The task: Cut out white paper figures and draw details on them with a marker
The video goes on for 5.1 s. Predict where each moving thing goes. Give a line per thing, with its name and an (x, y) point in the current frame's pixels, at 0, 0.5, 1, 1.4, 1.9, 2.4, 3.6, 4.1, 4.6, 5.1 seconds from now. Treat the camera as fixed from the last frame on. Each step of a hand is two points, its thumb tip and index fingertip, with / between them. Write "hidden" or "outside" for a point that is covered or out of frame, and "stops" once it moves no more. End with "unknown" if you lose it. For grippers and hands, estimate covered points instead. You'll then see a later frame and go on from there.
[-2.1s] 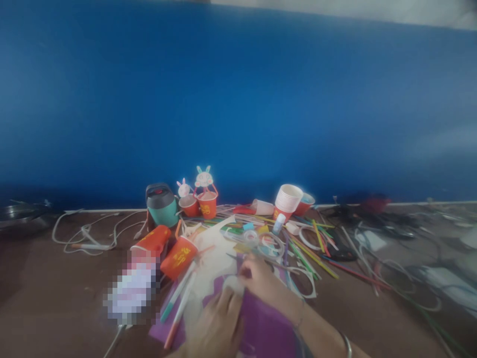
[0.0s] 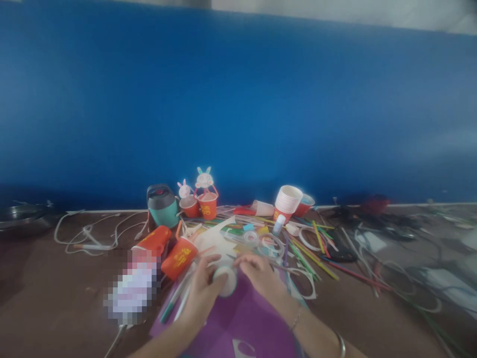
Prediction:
round white paper cutout: (227, 281) (227, 281) (223, 278) (223, 277) (224, 278) (234, 269) (233, 268) (229, 275) stops
right hand: (242, 264)/(233, 269) (229, 270)/(234, 280) unknown

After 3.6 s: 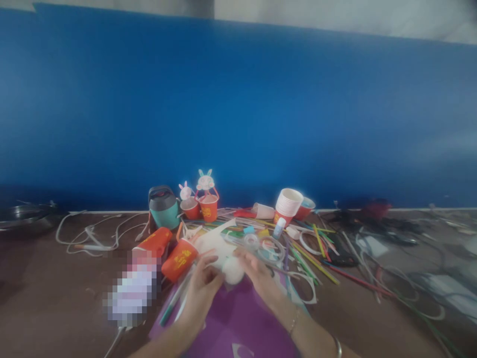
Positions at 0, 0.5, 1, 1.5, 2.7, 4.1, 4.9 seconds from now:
round white paper cutout: (233, 271) (229, 278) (229, 279) (230, 279) (228, 278) (232, 281) (232, 281)
left hand: (226, 271)/(218, 261) (226, 270)/(218, 261) (226, 271)/(218, 262) (225, 271)/(217, 262) (223, 269)/(217, 260) (249, 341)/(244, 314) (246, 326)/(247, 318)
right hand: (237, 260)/(235, 258) (234, 272)/(234, 258) (231, 273)/(233, 261) (232, 269)/(233, 261) (234, 272)/(232, 258) (253, 247)/(254, 259) (265, 244)/(263, 263)

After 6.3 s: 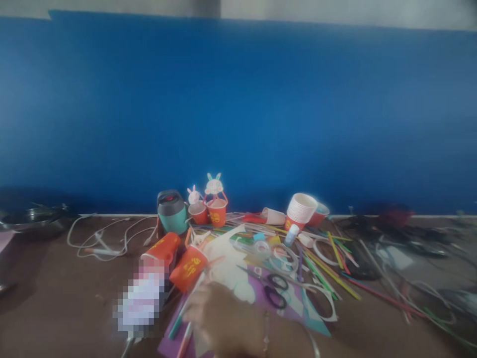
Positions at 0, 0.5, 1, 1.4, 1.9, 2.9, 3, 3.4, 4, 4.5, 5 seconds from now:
white and red marker: (188, 330) (206, 281) (247, 255) (248, 257) (244, 264) (246, 266) (243, 271) stops
right hand: (196, 336)/(190, 329) (207, 295)/(199, 287) (246, 252)/(243, 265) (245, 254)/(245, 268) (240, 262)/(237, 271) (252, 274)/(242, 245) (253, 271)/(242, 243) (249, 264)/(242, 241) (260, 269)/(248, 268) (256, 273)/(243, 273) (252, 276)/(238, 276)

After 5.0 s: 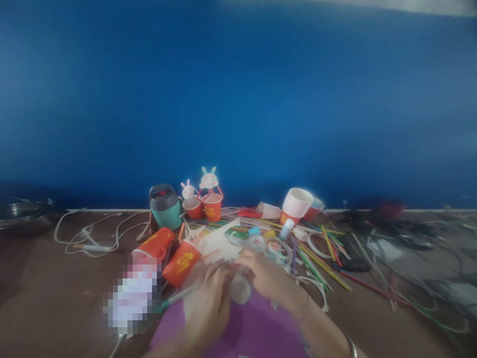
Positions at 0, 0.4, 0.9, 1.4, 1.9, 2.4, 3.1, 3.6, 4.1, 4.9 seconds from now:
white and teal marker: (179, 296) (179, 296) (179, 296) (164, 315) (234, 283) (251, 258) (256, 270) (250, 265) (252, 266) (252, 268)
white and red marker: (237, 265) (234, 258) (228, 261) (231, 262) hidden hidden hidden (235, 261) stops
left hand: (223, 287)/(235, 279) (221, 282)/(230, 276) (216, 276)/(228, 265) (192, 286)/(203, 277) (228, 250)/(226, 253) (235, 272)/(236, 282) (242, 281)/(244, 281) (233, 331)/(240, 301) unknown
right hand: (246, 270)/(232, 270) (244, 260)/(231, 259) (238, 269)/(228, 264) (236, 263)/(233, 265) (222, 275)/(227, 281) (229, 263)/(233, 268) (241, 246)/(247, 264) (235, 256)/(237, 266) (239, 262)/(245, 273) (239, 267)/(247, 276)

